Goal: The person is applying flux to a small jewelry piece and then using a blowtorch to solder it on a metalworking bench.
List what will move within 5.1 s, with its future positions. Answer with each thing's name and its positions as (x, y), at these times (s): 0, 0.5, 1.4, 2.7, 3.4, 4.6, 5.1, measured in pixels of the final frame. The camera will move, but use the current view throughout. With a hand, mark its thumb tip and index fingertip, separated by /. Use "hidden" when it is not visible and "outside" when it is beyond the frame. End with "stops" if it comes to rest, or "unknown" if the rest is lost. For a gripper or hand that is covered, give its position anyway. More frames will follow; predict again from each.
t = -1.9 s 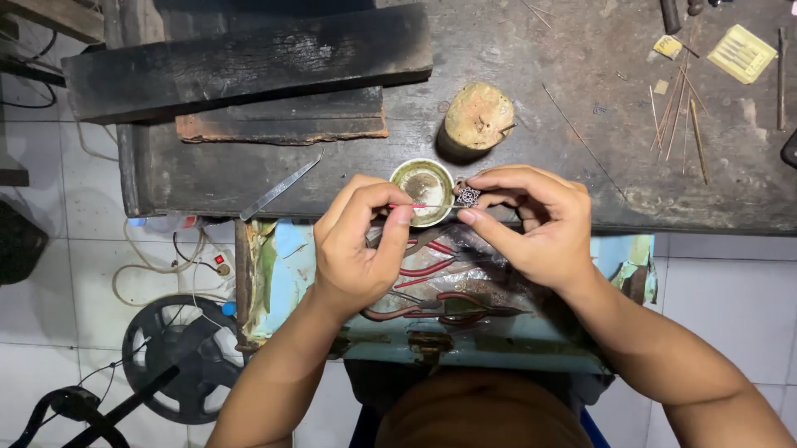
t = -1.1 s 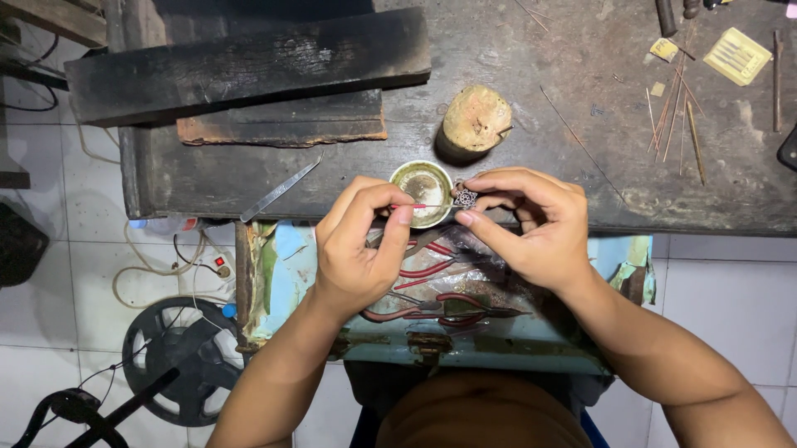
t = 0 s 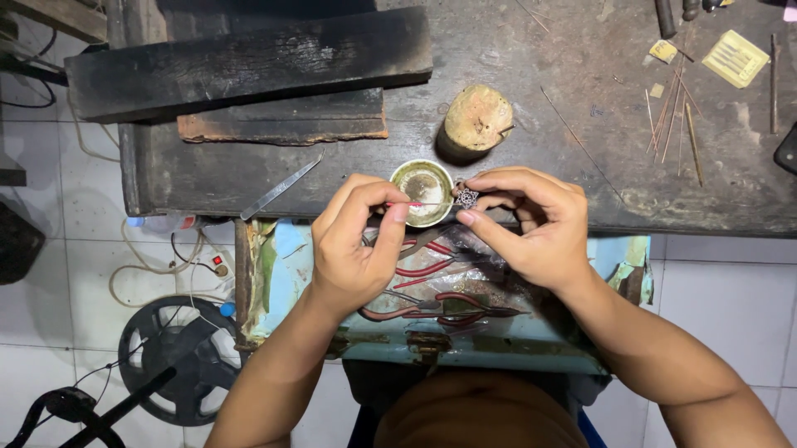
thin red-handled flux brush: (411, 204) (413, 200) (417, 198) (417, 199) (417, 198) (394, 185) (407, 196)
left hand: (401, 201)/(405, 199) (401, 196)/(406, 196) (405, 195)/(411, 195) (406, 194)/(410, 196) (403, 194)/(408, 196) (384, 184)/(389, 183) (395, 193)/(401, 194)

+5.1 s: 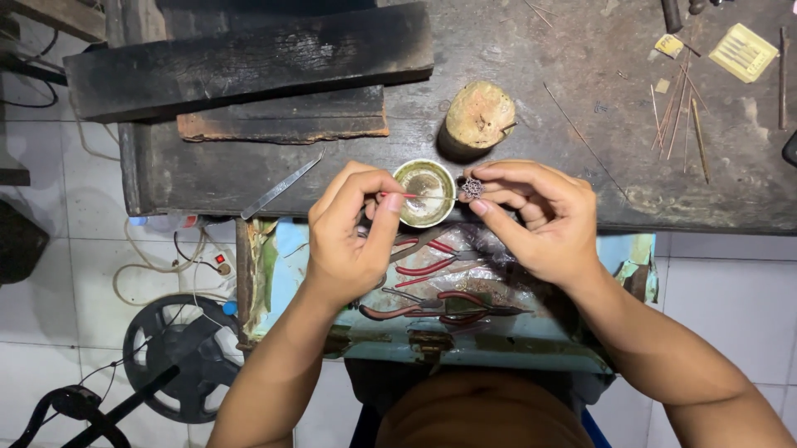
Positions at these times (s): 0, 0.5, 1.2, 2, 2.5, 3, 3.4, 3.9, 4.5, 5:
thin red-handled flux brush: (408, 195) (419, 194) (420, 194) (420, 194) (398, 189) (403, 191) (404, 195) (415, 219) (472, 260) (473, 267)
small filigree jewelry piece: (473, 188) (471, 190) (469, 192) (469, 192) (470, 194) (471, 205) (466, 217) (477, 241) (502, 277) (501, 281)
left hand: (395, 192)/(402, 193) (405, 191)/(411, 191) (408, 191)/(413, 191) (408, 191)/(412, 193) (386, 187)/(393, 185) (391, 188)/(396, 188) (392, 188)/(395, 189) (404, 223)/(425, 220) (488, 277)/(492, 273) (489, 283)/(491, 281)
right hand: (473, 203)/(480, 173) (472, 204)/(477, 174) (472, 204)/(476, 176) (472, 204)/(476, 176) (472, 205)/(475, 178) (471, 221)/(475, 188) (467, 233)/(474, 205) (487, 255)/(487, 225) (509, 284)/(516, 269) (508, 286)/(513, 274)

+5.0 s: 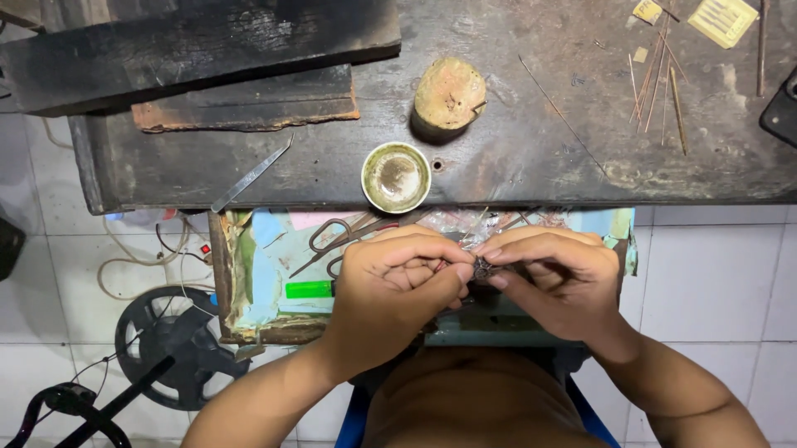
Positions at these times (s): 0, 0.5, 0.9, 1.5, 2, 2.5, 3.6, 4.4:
thin red-handled flux brush: (452, 255) (449, 258) (450, 256) (447, 257) (447, 257) (446, 257) (452, 274) (456, 283)
small filigree jewelry piece: (482, 268) (481, 270) (479, 266) (477, 267) (477, 265) (476, 265) (481, 282) (483, 295)
left hand: (468, 271)/(471, 269) (467, 272)/(471, 269) (466, 274)/(471, 264) (464, 274)/(468, 265) (464, 273)/(468, 265) (463, 273)/(467, 264) (470, 290)/(472, 285) (475, 303)/(469, 295)
right hand: (489, 272)/(493, 259) (487, 274)/(491, 261) (487, 273)/(493, 257) (485, 272)/(490, 259) (483, 273)/(489, 259) (482, 272)/(487, 259) (488, 289)/(490, 278) (493, 296)/(483, 279)

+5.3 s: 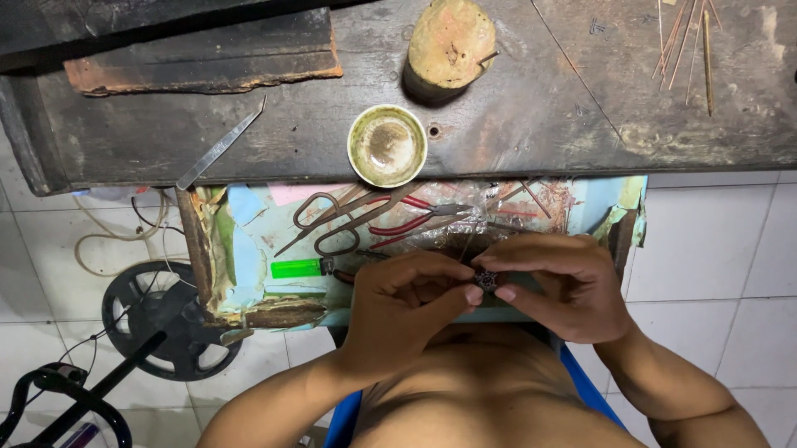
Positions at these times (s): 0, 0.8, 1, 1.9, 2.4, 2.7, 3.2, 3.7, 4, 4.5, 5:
thin red-handled flux brush: (458, 265) (459, 264) (460, 264) (462, 265) (461, 264) (461, 264) (459, 263) (458, 263) (459, 263) (439, 249) (336, 147)
small filigree jewelry piece: (486, 280) (486, 282) (486, 282) (486, 282) (485, 282) (485, 280) (484, 278) (483, 278) (483, 278) (480, 243) (480, 164)
left hand: (479, 291)/(471, 281) (479, 294)/(473, 283) (480, 292)/(472, 283) (481, 294)/(475, 282) (479, 293)/(473, 282) (479, 293)/(472, 282) (478, 293)/(472, 283) (477, 293)/(472, 282) (479, 291)/(473, 281) (441, 268)/(446, 249) (324, 157)/(327, 130)
right hand: (494, 285)/(485, 265) (493, 287)/(485, 267) (493, 288)/(485, 266) (492, 287)/(487, 268) (491, 287)/(486, 266) (490, 286)/(486, 265) (489, 285)/(486, 263) (489, 284)/(486, 263) (488, 283)/(486, 263) (490, 255)/(489, 227) (488, 179)/(491, 146)

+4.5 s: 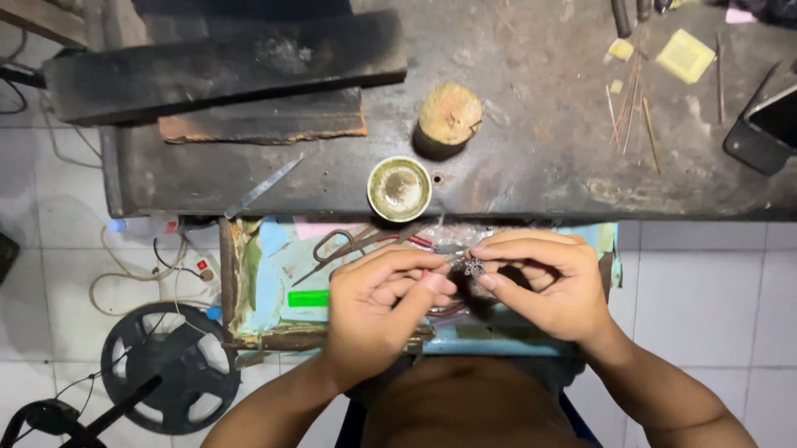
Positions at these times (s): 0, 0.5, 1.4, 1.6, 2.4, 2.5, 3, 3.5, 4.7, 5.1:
thin red-handled flux brush: (438, 266) (362, 184) (366, 187) (366, 187) (378, 191) (378, 194) (373, 189) (384, 200) (414, 206) (415, 206)
small filigree jewelry piece: (472, 266) (471, 203) (470, 189) (472, 186) (468, 186) (468, 186) (467, 187) (464, 191) stops
left hand: (440, 282)/(444, 267) (351, 191)/(356, 171) (363, 185)/(369, 185) (364, 184)/(369, 185) (374, 188)/(379, 191) (375, 189)/(380, 192) (371, 187)/(377, 189) (386, 197)/(392, 200) (413, 202)/(417, 206) (415, 203)/(418, 207)
right hand: (481, 277)/(479, 253) (478, 215)/(480, 189) (476, 203)/(482, 174) (476, 201)/(484, 173) (468, 206)/(477, 176) (468, 205)/(477, 174) (466, 205)/(479, 176) (464, 208)/(477, 179) (465, 212)/(474, 185) (464, 213)/(472, 187)

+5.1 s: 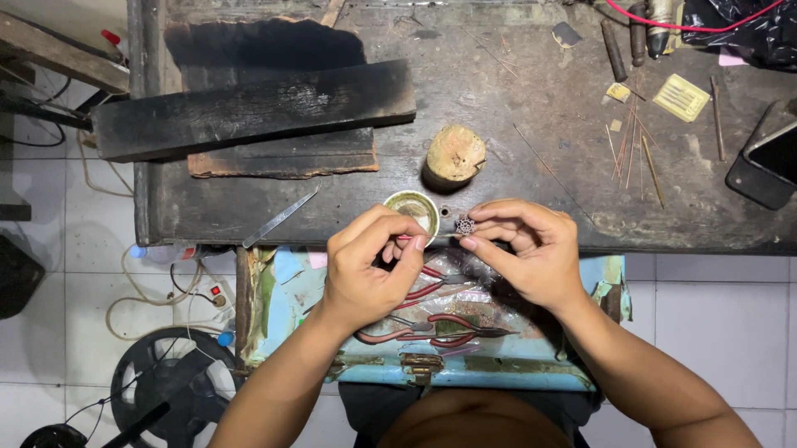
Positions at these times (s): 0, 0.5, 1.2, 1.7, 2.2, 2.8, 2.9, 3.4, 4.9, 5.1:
thin red-handled flux brush: (420, 236) (419, 236) (420, 236) (419, 236) (376, 222) stops
left hand: (419, 234)/(422, 238) (419, 233)/(423, 237) (418, 233)/(421, 237) (418, 234)/(422, 238) (375, 220)/(379, 222) (373, 212)/(379, 216) (373, 212)/(378, 215) (384, 219)/(387, 222) stops

